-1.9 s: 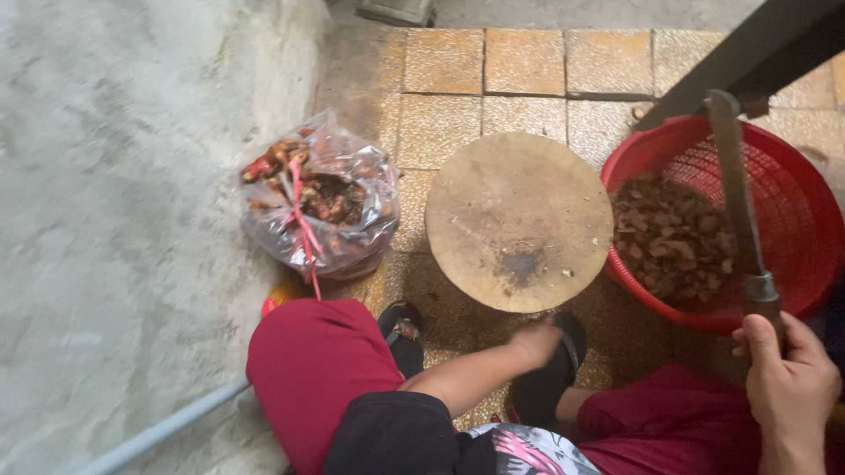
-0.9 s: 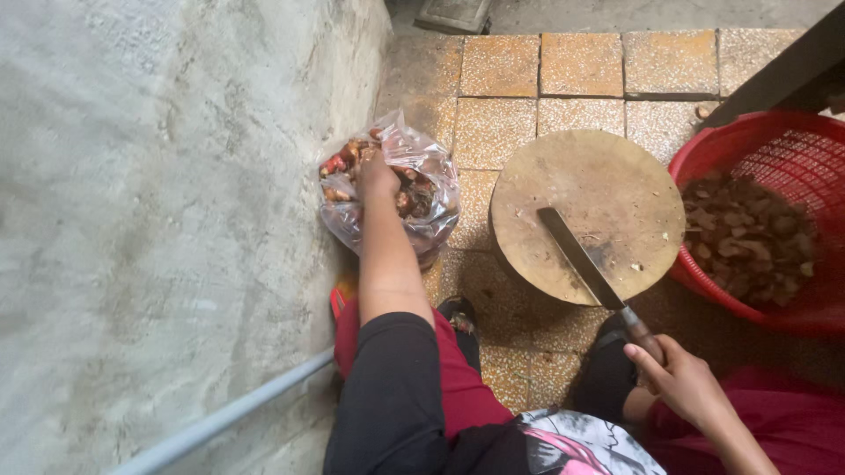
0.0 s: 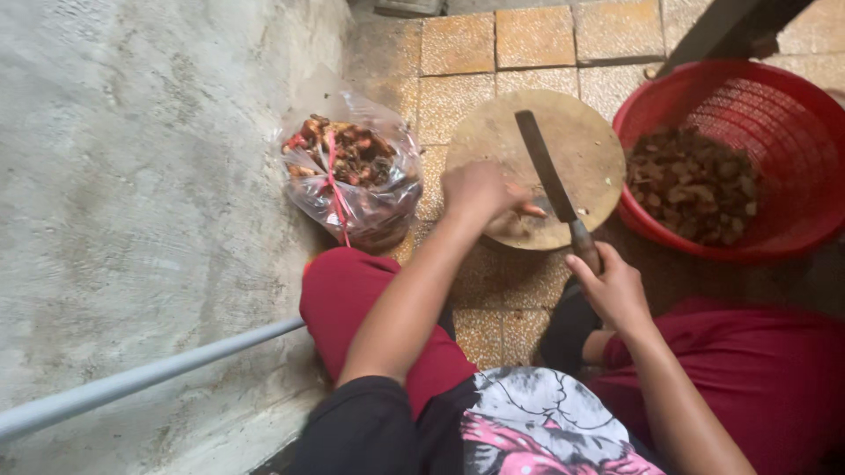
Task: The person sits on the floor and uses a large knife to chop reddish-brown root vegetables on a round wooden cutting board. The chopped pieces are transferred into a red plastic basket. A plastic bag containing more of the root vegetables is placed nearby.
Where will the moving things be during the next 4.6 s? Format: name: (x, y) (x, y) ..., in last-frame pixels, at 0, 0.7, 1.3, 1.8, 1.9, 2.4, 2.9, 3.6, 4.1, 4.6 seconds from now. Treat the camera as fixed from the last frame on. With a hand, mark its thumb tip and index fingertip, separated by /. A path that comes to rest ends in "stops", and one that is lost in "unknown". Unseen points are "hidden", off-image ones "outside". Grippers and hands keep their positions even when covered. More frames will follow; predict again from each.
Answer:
large knife with wooden handle: (556, 193) (554, 197) (544, 224) (531, 209) (528, 212) (518, 223) (522, 212) (525, 179) (525, 209) (515, 213)
reddish knobby galangal root: (523, 203) (512, 202) (506, 200) (503, 207) (502, 222) (489, 242) (503, 241) stops
left hand: (532, 199)/(498, 195) (495, 203)/(471, 174) (508, 200)/(493, 180) (511, 227)/(472, 181) (507, 234)/(473, 215) (493, 229)/(485, 240) (488, 238)/(481, 241) (499, 236)/(488, 239) stops
right hand: (569, 261)/(586, 253) (563, 269)/(582, 258) (556, 288)/(573, 292) (543, 266)/(560, 264) (543, 275)/(562, 272) (547, 274)/(559, 276) (555, 248)/(556, 261) (571, 245)/(563, 251) (568, 242)/(550, 270) (547, 250)/(555, 259)

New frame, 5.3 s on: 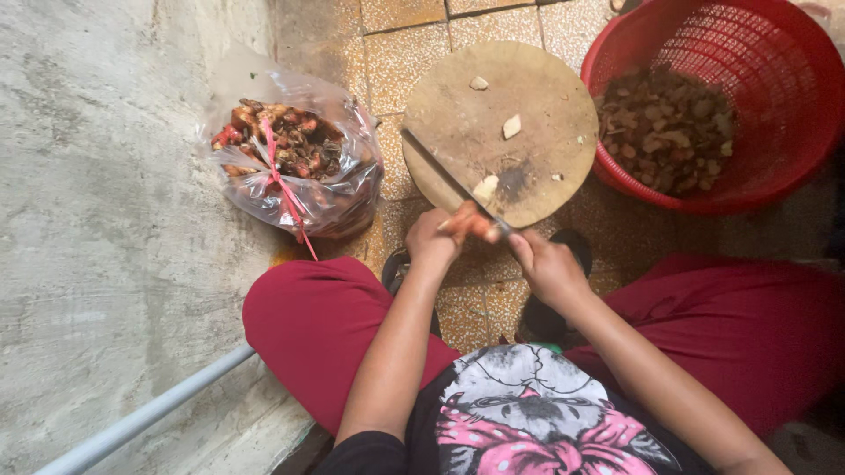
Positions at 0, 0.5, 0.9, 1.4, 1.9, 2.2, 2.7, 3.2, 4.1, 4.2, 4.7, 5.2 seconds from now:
large knife with wooden handle: (469, 198) (485, 172) (470, 192) (482, 149) (505, 176) (508, 164) (494, 192) (484, 182) (495, 182) (482, 175) (494, 180) (485, 189)
reddish knobby galangal root: (469, 223) (453, 213) (459, 211) (448, 205) (457, 187) (451, 169) (476, 205) stops
left hand: (468, 217)/(453, 230) (471, 225)/(464, 207) (474, 232)/(467, 210) (476, 229)/(460, 201) (463, 215)/(432, 182) (450, 189)/(420, 181) (455, 221)/(444, 209) (446, 216)/(438, 198) (449, 213)/(430, 199) stops
right hand: (523, 232)/(521, 242) (534, 223)/(530, 241) (514, 235)/(510, 257) (527, 224)/(526, 236) (545, 214)/(533, 232) (545, 219)/(544, 235) (544, 246)/(550, 248) (531, 221)/(538, 238) (536, 219)/(539, 245) (535, 224)/(539, 235) (536, 215)/(530, 247) (525, 230)/(540, 236)

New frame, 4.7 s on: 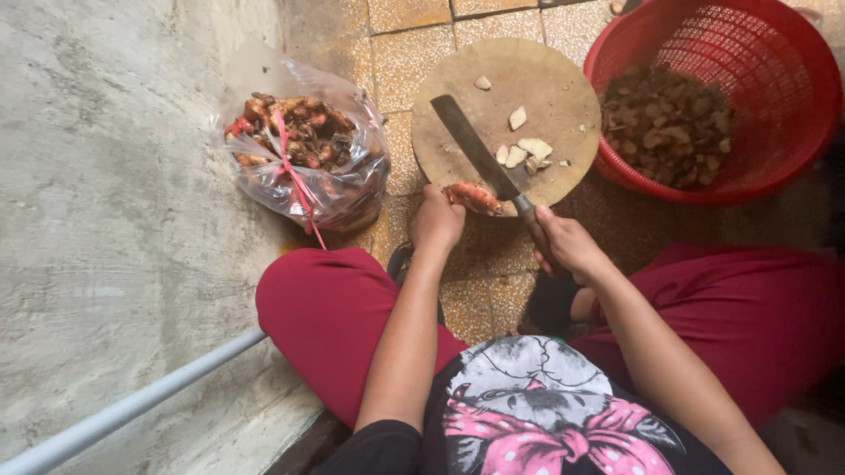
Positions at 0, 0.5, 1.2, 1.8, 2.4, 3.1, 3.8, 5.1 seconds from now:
large knife with wooden handle: (495, 175) (487, 184) (483, 184) (522, 129) (517, 168) (481, 182) (495, 155) (506, 128)
reddish knobby galangal root: (471, 198) (476, 202) (477, 204) (473, 200) (460, 174) (472, 201) (474, 202) (481, 198)
left hand: (456, 207)/(435, 194) (455, 204)/(437, 196) (455, 207)/(436, 196) (456, 207)/(434, 196) (472, 196)/(448, 187) (468, 222)/(468, 213) (464, 230)/(460, 229) (469, 200)/(461, 210)
right hand: (537, 209)/(531, 242) (527, 224)/(541, 230) (528, 225)/(534, 232) (563, 212)/(553, 229) (556, 210)/(551, 239) (521, 218)/(530, 228) (530, 225)/(532, 222) (548, 220)/(545, 216)

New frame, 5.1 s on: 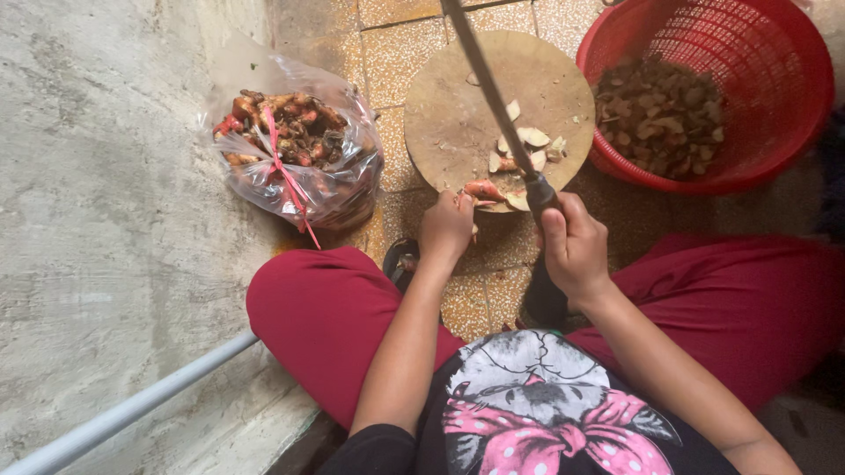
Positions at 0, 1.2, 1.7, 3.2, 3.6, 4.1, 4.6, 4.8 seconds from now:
large knife with wooden handle: (504, 121) (503, 171) (488, 162) (495, 179) (513, 165) (501, 162) (503, 167) (512, 153)
left hand: (468, 195)/(461, 205) (470, 208)/(462, 213) (472, 213)/(440, 192) (488, 195)/(484, 193) (487, 197)/(488, 180) (490, 192)/(491, 188) (491, 193)/(498, 186) (476, 182)/(466, 157)
right hand: (548, 213)/(544, 210) (553, 199)/(543, 234) (521, 227)/(533, 230) (534, 223)/(542, 236) (547, 211)/(547, 235) (544, 218)/(548, 231) (540, 213)/(549, 231) (550, 210)/(549, 230)

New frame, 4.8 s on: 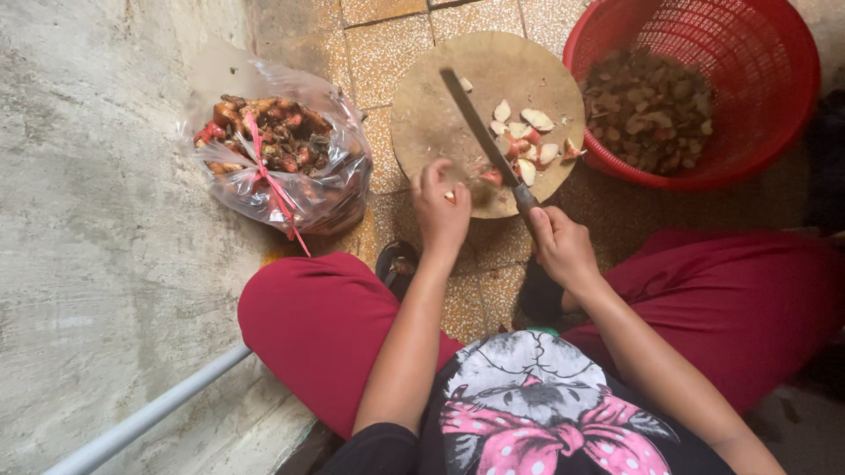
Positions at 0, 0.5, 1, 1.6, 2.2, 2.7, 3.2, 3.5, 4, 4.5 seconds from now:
large knife with wooden handle: (494, 154) (490, 173) (483, 177) (478, 180) (484, 163) (491, 174) (496, 168) (493, 165) (471, 152) (469, 149)
reddish knobby galangal root: (470, 191) (477, 191) (479, 196) (479, 197) (466, 194) (449, 188) (475, 190) (473, 187) (467, 198) (518, 226)
left hand: (459, 185)/(448, 160) (470, 193)/(475, 187) (470, 194)/(473, 191) (475, 195)/(476, 193) (475, 185)/(470, 182) (441, 185)/(431, 166) (464, 189)/(450, 170) (474, 190)/(459, 175) (457, 176)/(474, 171) (509, 213)/(527, 205)
right hand: (534, 210)/(534, 230) (530, 215)/(525, 236) (522, 221)/(531, 231) (521, 224)/(533, 236) (523, 213)/(531, 232) (527, 222)/(539, 243) (526, 218)/(537, 241) (525, 219)/(535, 229) (500, 218)/(509, 189) (526, 186)/(521, 186)

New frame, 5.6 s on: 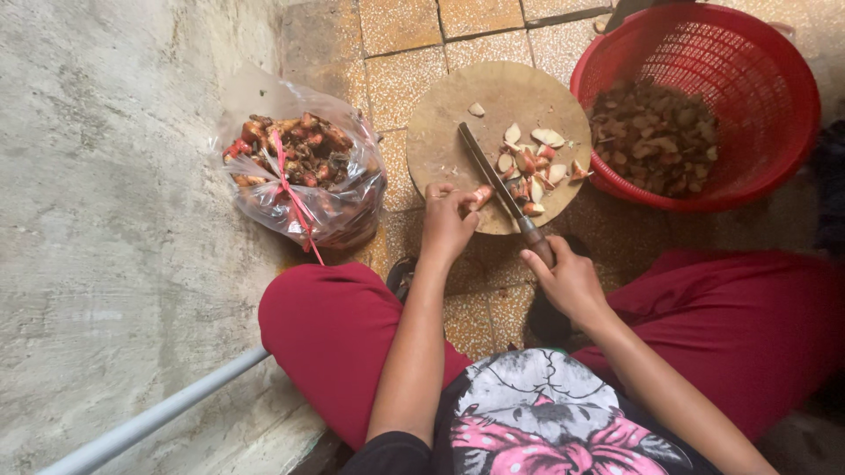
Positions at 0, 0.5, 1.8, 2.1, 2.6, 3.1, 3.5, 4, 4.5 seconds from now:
large knife with wooden handle: (506, 197) (494, 187) (493, 183) (562, 130) (494, 178) (489, 182) (531, 129) (522, 128) (506, 148)
left hand: (476, 214)/(473, 199) (484, 214)/(485, 198) (495, 210)/(490, 196) (487, 203)/(474, 189) (483, 205)/(481, 192) (482, 203)/(479, 194) stops
right hand: (526, 252)/(544, 240) (530, 234)/(536, 246) (531, 230)/(532, 241) (554, 231)/(551, 221) (532, 228)/(528, 244) (532, 225)/(533, 236) (554, 231)/(550, 222) stops

